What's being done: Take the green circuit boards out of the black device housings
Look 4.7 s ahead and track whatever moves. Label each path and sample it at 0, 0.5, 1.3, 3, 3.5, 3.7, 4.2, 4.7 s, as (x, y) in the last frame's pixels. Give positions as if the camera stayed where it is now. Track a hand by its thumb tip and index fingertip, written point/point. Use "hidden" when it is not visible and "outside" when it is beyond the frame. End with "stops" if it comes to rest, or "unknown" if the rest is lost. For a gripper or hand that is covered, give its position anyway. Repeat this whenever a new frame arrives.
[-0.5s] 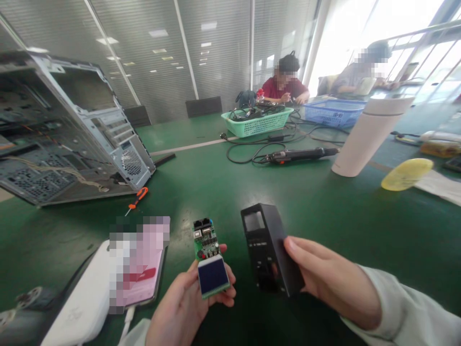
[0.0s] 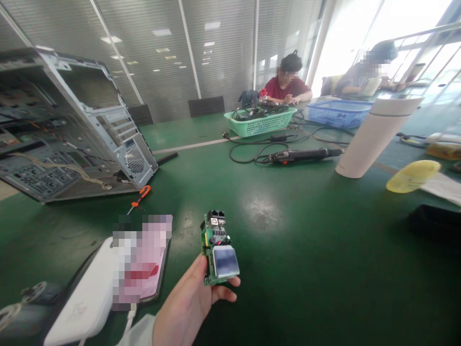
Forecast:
green circuit board with small display: (220, 250) (221, 268) (244, 255) hidden hidden hidden (282, 239) (238, 250)
black device housing: (437, 223) (437, 223) (437, 223) (437, 223) (437, 223) (437, 223) (281, 244) (234, 256)
left hand: (206, 256)/(226, 258) (222, 281)/(212, 259) (214, 287)/(205, 252) (205, 269)/(211, 252) (205, 270)/(211, 252) (205, 270)/(211, 252) (218, 277)/(218, 245) (217, 267)/(213, 241)

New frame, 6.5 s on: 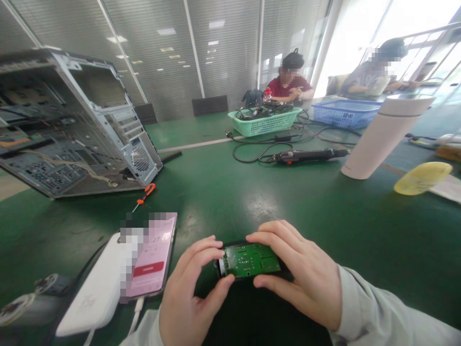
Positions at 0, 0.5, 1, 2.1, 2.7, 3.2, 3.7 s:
green circuit board with small display: (249, 260) (249, 267) (238, 257) (214, 251) (223, 250) (233, 257) (228, 287)
black device housing: (249, 259) (249, 244) (270, 229) (270, 241) (346, 236) (449, 228) (449, 228)
left hand: (222, 268)/(223, 257) (232, 278)/(228, 253) (228, 282)/(223, 252) (206, 253)/(226, 253) (209, 251)/(226, 251) (232, 273)/(227, 252) (226, 286)/(232, 268)
right hand: (253, 279)/(248, 242) (258, 279)/(249, 253) (268, 236)/(263, 209) (274, 228)/(258, 247) unknown

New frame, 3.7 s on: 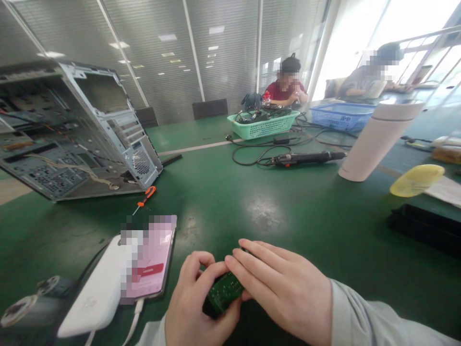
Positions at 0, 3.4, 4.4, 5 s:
green circuit board with small display: (226, 288) hidden outside outside
left hand: (225, 288)/(230, 270) (220, 273)/(231, 259) (220, 272)/(228, 260) (220, 272)/(227, 259)

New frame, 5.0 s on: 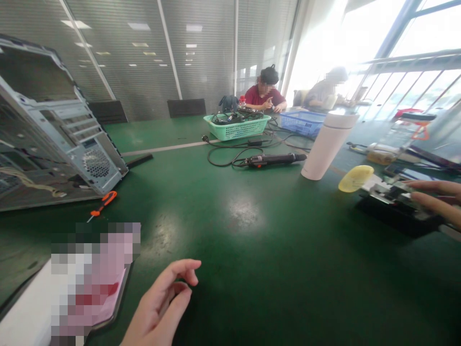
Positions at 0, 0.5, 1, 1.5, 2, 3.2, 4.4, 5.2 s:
green circuit board with small display: (400, 196) (397, 201) (330, 223) (223, 258) (217, 267) (219, 273) (175, 249) (170, 243)
black device housing: (398, 215) (398, 215) (272, 248) (224, 260) (226, 265) (211, 261) (223, 245) (259, 227)
left hand: (186, 284)/(195, 268) (188, 287)/(196, 269) (187, 284)/(196, 269) (198, 291)/(189, 244) (173, 266)/(189, 249) (191, 288)/(195, 275) (159, 251)/(169, 253) (156, 248)/(169, 248)

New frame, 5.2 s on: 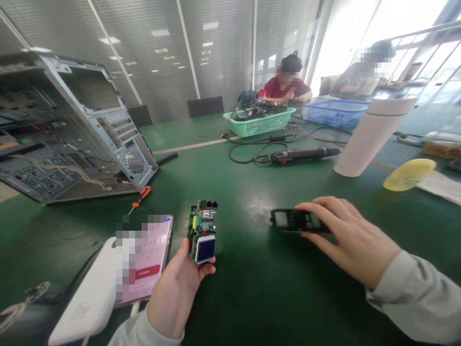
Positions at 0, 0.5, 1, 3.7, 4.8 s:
green circuit board with small display: (203, 233) (205, 234) (229, 250) hidden (258, 242)
black device housing: (301, 221) (425, 215) hidden hidden (263, 246)
left hand: (192, 236)/(202, 237) (196, 233)/(212, 244) (225, 258)/(218, 243) (214, 257)/(217, 244) (198, 244)/(212, 253)

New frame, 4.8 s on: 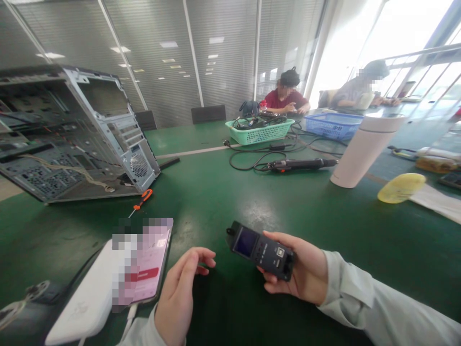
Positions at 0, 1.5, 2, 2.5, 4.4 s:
green circuit board with small display: (256, 248) (247, 267) (243, 273) (213, 244) (216, 248)
black device housing: (261, 251) (245, 260) (241, 254) (261, 241) (412, 225)
left hand: (198, 248)/(211, 257) (219, 276)/(224, 264) (227, 280)/(228, 257) (203, 250)/(219, 250) (211, 249)/(209, 243)
right hand: (258, 232)/(252, 256) (246, 285)/(245, 249) (251, 285)/(244, 244) (264, 248)/(255, 228) (378, 219)/(379, 193)

